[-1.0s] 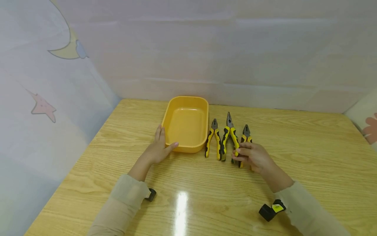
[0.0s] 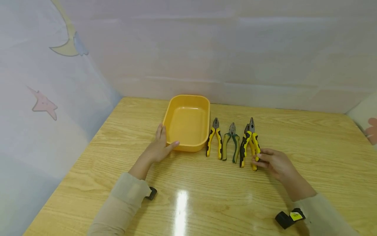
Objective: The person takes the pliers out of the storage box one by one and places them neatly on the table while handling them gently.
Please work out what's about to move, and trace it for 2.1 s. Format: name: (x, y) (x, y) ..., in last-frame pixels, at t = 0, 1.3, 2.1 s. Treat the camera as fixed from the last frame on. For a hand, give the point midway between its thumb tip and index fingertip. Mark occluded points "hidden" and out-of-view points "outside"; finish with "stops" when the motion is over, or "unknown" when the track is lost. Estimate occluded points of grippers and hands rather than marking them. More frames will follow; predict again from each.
yellow and black needle-nose pliers: (251, 136) (265, 142) (265, 145)
right hand: (264, 152) (275, 159) (277, 162)

